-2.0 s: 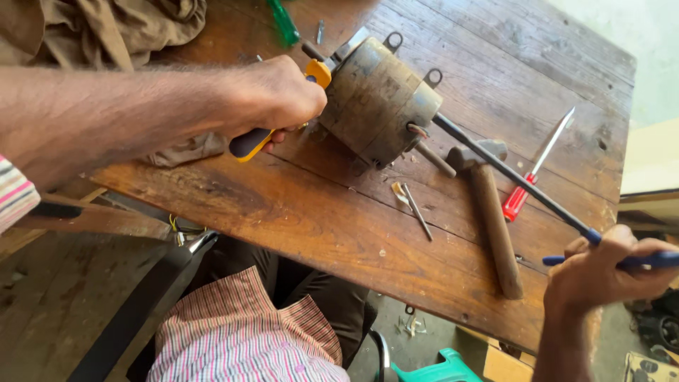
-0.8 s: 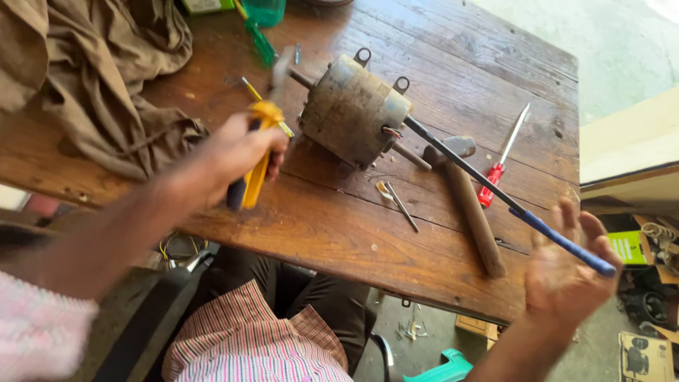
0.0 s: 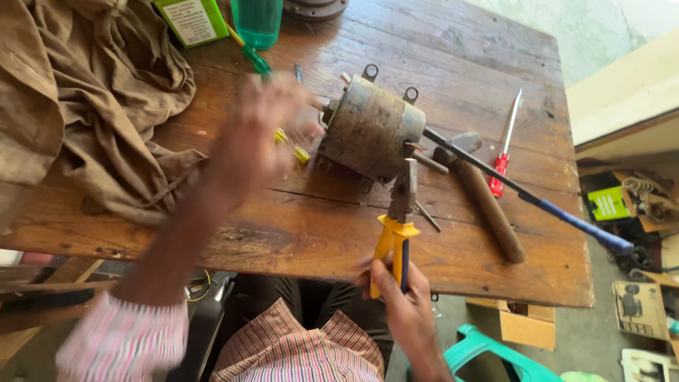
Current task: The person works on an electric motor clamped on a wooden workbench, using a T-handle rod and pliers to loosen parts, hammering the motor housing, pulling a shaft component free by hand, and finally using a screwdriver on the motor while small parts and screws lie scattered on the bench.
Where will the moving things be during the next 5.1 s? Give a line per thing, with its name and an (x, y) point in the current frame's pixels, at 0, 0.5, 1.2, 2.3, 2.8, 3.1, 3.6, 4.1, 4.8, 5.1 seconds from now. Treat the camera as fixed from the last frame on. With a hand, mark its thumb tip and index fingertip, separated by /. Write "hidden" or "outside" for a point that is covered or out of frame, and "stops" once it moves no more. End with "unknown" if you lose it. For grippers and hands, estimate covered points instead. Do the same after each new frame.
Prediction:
yellow and blue pliers: (397, 228) (419, 231) (393, 253) (442, 152) (449, 145) (388, 210) (332, 213) (332, 221) (323, 216) (319, 218)
cylindrical electric motor: (372, 129) (371, 137) (380, 129) (369, 146) (373, 147) (372, 139) stops
left hand: (297, 131)/(314, 115) (291, 113)/(295, 113) (335, 148)/(329, 127) (324, 155)/(317, 148) (330, 165)/(322, 154) (307, 151)/(304, 157) (308, 174)/(304, 192) (354, 236)/(318, 251) (345, 233)/(313, 257) (351, 254)/(312, 265)
right hand: (378, 268)/(366, 267) (410, 268)/(391, 269) (390, 282)/(382, 280) (442, 182)/(449, 167) (447, 176)/(456, 155) (381, 248)/(372, 233) (313, 249)/(313, 232) (319, 254)/(321, 254) (302, 238)/(292, 250) (298, 236)/(292, 250)

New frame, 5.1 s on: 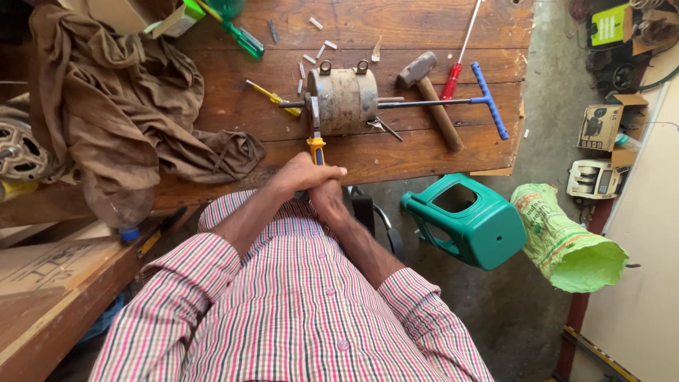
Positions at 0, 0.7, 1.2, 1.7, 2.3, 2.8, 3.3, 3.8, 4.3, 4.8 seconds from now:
yellow and blue pliers: (316, 143) (309, 143) (306, 142) (304, 140) (299, 138) (295, 132) (295, 127) (296, 126) (294, 130) (292, 133)
blue T-handle socket wrench: (438, 102) (438, 102) (438, 102) (438, 102) (422, 97) (418, 88) (428, 86) (428, 87) (423, 89) (415, 97)
left hand: (341, 167)/(318, 171) (311, 192)/(304, 163) (319, 185)/(298, 159) (323, 161)/(310, 170) (313, 161)/(305, 171) (308, 157)/(303, 165) (309, 156)/(305, 168) (311, 154)/(307, 165) (310, 150)/(307, 164) (307, 153)/(301, 160)
right hand: (305, 162)/(303, 168) (298, 155)/(296, 162) (297, 148)/(293, 167) (389, 127)/(388, 129) (478, 66)/(466, 89) (474, 54)/(470, 80) (511, 60)/(492, 62) (521, 51)/(511, 69) (486, 70)/(473, 86) (466, 88)/(469, 107)

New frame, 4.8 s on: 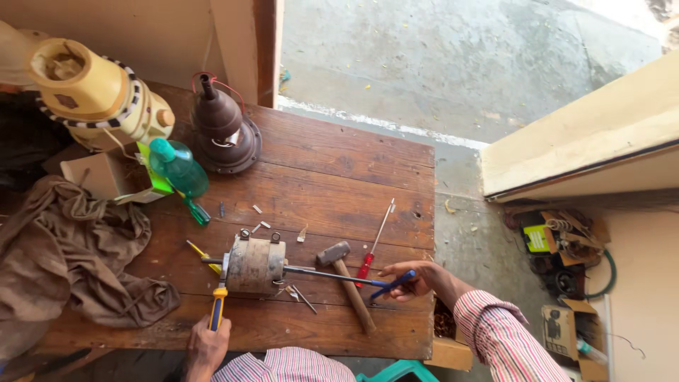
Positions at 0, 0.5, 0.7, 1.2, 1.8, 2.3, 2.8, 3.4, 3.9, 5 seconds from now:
left hand: (226, 316)/(221, 323) (225, 303)/(221, 304) (227, 313)/(223, 313) (228, 317)/(222, 330) (224, 327)/(219, 336) (222, 326)/(215, 341) (225, 326)/(219, 333) (226, 331)/(218, 344) (223, 322)/(219, 336) (227, 323)/(220, 330)
right hand: (384, 277)/(387, 295) (379, 272)/(382, 286) (370, 269)/(388, 295) (383, 271)/(384, 283) (400, 257)/(390, 264) (407, 258)/(400, 266) (392, 277)/(390, 283) (380, 274)/(388, 274) (390, 259)/(388, 265) (397, 270)/(389, 276)

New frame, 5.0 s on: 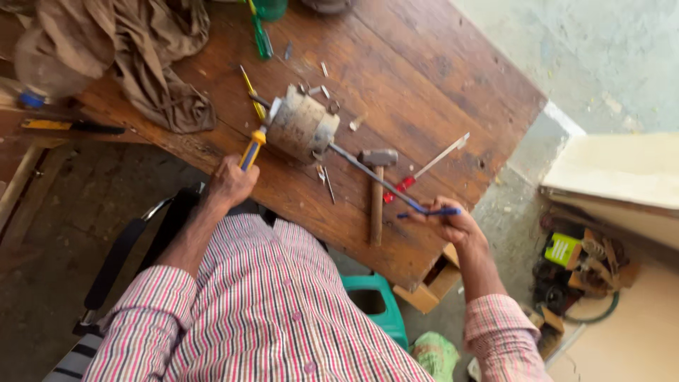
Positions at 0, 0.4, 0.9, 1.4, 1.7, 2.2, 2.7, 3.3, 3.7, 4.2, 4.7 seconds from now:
yellow and blue pliers: (259, 138) (259, 140) (259, 135) (253, 130) (254, 129) (253, 140) (259, 137) (256, 132) (251, 129) (241, 135) (239, 140)
blue T-handle socket wrench: (380, 180) (382, 180) (380, 177) (385, 169) (382, 172) (377, 179) (383, 176) (391, 168) (383, 171) (413, 189) (397, 199)
left hand: (253, 167)/(243, 170) (253, 172)/(242, 176) (255, 166)/(245, 172) (251, 162)/(241, 172) (252, 158)/(243, 164) (249, 170)/(241, 175) (254, 170)/(244, 175) (252, 163)/(240, 161) (257, 158)/(246, 158) (249, 166)/(242, 157) (246, 171)/(241, 164)
right hand: (432, 204)/(420, 206) (417, 194)/(410, 204) (428, 188)/(436, 193) (477, 194)/(454, 198) (443, 195)/(435, 194) (419, 199)/(412, 208) (433, 194)/(435, 187) (457, 172)/(447, 175) (461, 183)/(441, 193) (486, 199)/(465, 211) (421, 221)/(400, 213)

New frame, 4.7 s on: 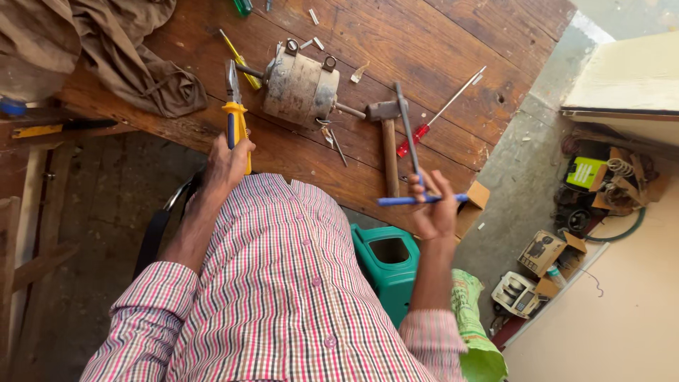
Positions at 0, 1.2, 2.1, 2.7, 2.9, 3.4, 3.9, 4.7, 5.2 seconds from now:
yellow and blue pliers: (234, 110) (255, 113) (252, 112) (258, 112) (259, 113) (261, 106) (257, 104) (257, 102) (254, 100)
blue T-handle socket wrench: (412, 149) (328, 155) (326, 154) (326, 153) (326, 154) (352, 160) (330, 149) stops
left hand: (249, 142)/(242, 136) (259, 150)/(240, 116) (258, 150)/(241, 123) (259, 153)/(239, 107) (260, 152)/(244, 104) (261, 143)/(253, 131) (262, 145)/(247, 105) (269, 118)/(255, 132) (262, 117)/(254, 110)
right hand: (440, 168)/(416, 163) (310, 196)/(331, 167) (303, 206)/(329, 175) (302, 204)/(330, 172) (301, 204)/(330, 173) (329, 200)/(351, 175) (306, 202)/(333, 170) (310, 201)/(334, 167) (316, 200)/(337, 165)

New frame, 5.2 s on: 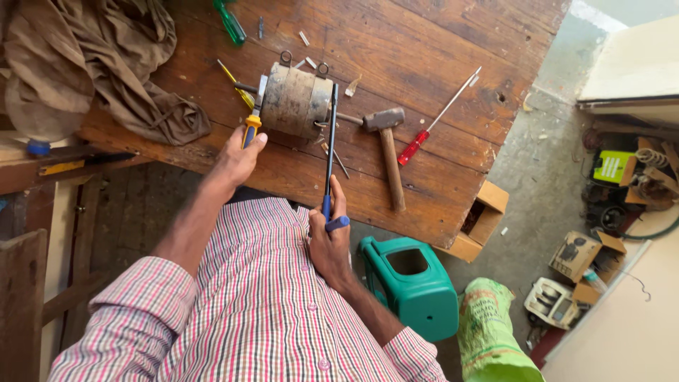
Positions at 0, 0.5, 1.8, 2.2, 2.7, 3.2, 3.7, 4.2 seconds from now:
blue T-handle socket wrench: (330, 158) (336, 158) (402, 132) (405, 122) (399, 127) (386, 131) (387, 132) (394, 128)
left hand: (262, 137)/(255, 132) (264, 133)/(250, 145) (262, 128)/(246, 130) (262, 129)/(246, 132) (260, 132)/(247, 134) (259, 134)/(247, 136) (259, 134)/(247, 137) (252, 129)/(241, 132)
right hand: (316, 213)/(336, 178) (329, 210)/(343, 177) (467, 125)/(447, 147) (503, 113)/(478, 115) (473, 139)/(471, 119) (438, 133)/(434, 152) (435, 139)/(443, 135) (458, 119)/(451, 124)

